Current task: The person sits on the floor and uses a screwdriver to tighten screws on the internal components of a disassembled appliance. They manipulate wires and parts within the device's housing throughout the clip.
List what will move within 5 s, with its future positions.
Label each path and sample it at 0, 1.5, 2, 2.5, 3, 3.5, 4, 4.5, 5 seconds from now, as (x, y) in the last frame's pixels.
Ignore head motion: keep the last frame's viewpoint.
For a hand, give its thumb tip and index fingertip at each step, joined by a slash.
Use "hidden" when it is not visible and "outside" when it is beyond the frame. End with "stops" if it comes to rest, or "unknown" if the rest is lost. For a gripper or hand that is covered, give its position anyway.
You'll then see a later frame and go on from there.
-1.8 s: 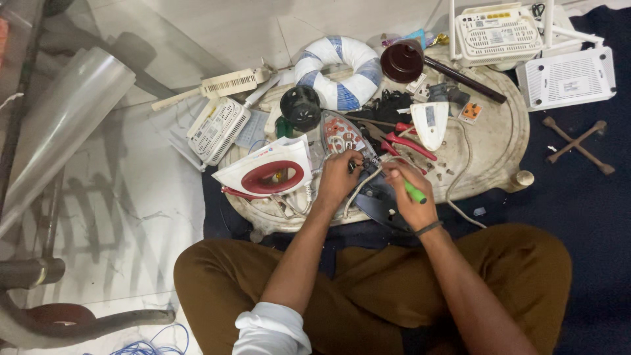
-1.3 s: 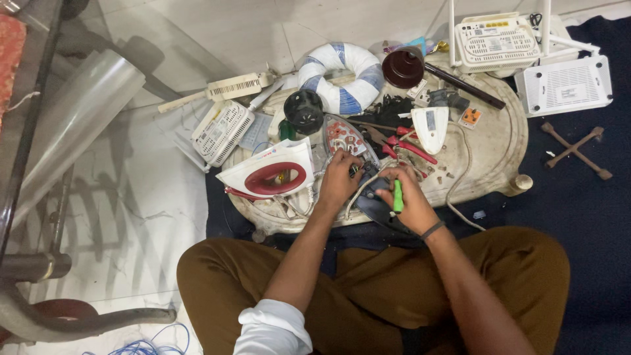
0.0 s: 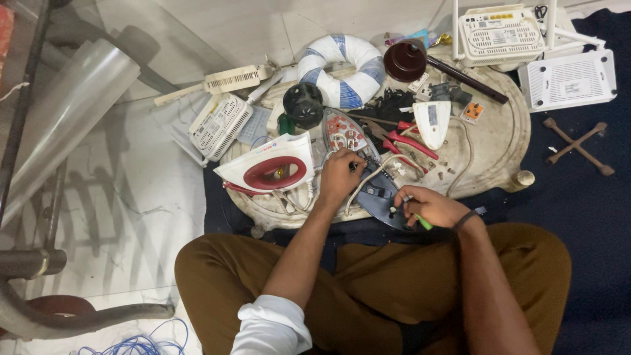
green-handled screwdriver: (419, 219) (383, 203) (382, 201) (382, 195) stops
right hand: (405, 211)/(397, 207) (375, 190)/(370, 190) (376, 190)/(370, 189) (376, 191)/(373, 189) stops

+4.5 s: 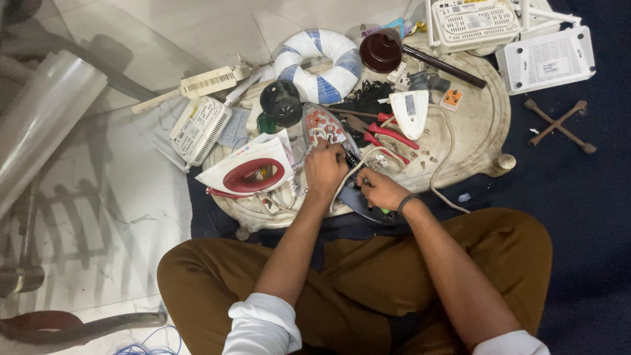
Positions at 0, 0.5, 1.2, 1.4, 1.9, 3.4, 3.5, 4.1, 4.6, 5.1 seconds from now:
green-handled screwdriver: (367, 183) (367, 184) (367, 183) (367, 183) (367, 183) (363, 182) (363, 182) (367, 177) (366, 174) (360, 165)
right hand: (364, 189)/(360, 186) (364, 189)/(360, 185) (364, 189)/(360, 186) (363, 189)/(359, 186) (363, 187)/(359, 186) (358, 186)/(351, 185) (360, 188)/(354, 184) (359, 179)/(362, 168) (360, 173)/(361, 168) (357, 164)/(356, 156)

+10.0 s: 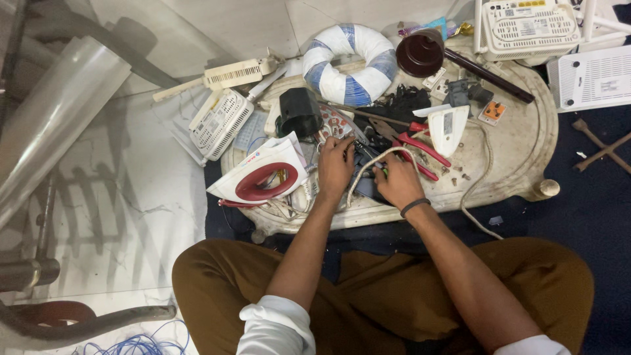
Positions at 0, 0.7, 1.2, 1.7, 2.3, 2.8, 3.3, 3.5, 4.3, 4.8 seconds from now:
right hand: (376, 169)/(380, 160) (375, 166)/(369, 176) (370, 172)/(374, 172) (374, 168)/(370, 179) stops

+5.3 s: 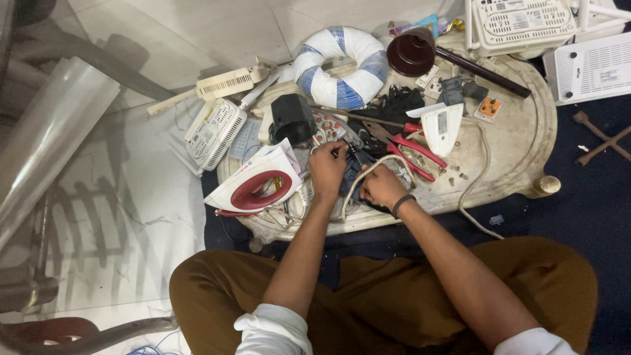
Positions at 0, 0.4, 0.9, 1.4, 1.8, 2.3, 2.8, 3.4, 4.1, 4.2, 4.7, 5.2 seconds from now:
right hand: (363, 169)/(360, 182) (363, 166)/(357, 178) (361, 178)/(355, 179) (364, 170)/(353, 174) (361, 174)/(357, 180) (367, 172)/(373, 174) (366, 169)/(354, 180) (365, 177)/(364, 178) (369, 175)/(363, 182) (368, 175)/(361, 182) (367, 172)/(366, 182) (370, 178)/(374, 171)

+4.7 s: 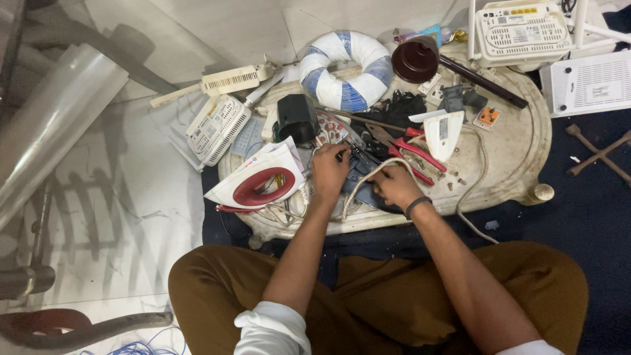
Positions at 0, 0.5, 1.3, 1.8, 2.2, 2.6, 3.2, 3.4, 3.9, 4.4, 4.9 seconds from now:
right hand: (371, 172)/(369, 183) (373, 178)/(378, 172) (372, 178)/(378, 178) (373, 175)/(379, 175) (374, 179)/(366, 181) (373, 176)/(378, 176) (371, 170)/(371, 183) (372, 170)/(369, 179) (369, 170)/(371, 180) (373, 168)/(375, 184) (369, 176)/(367, 179)

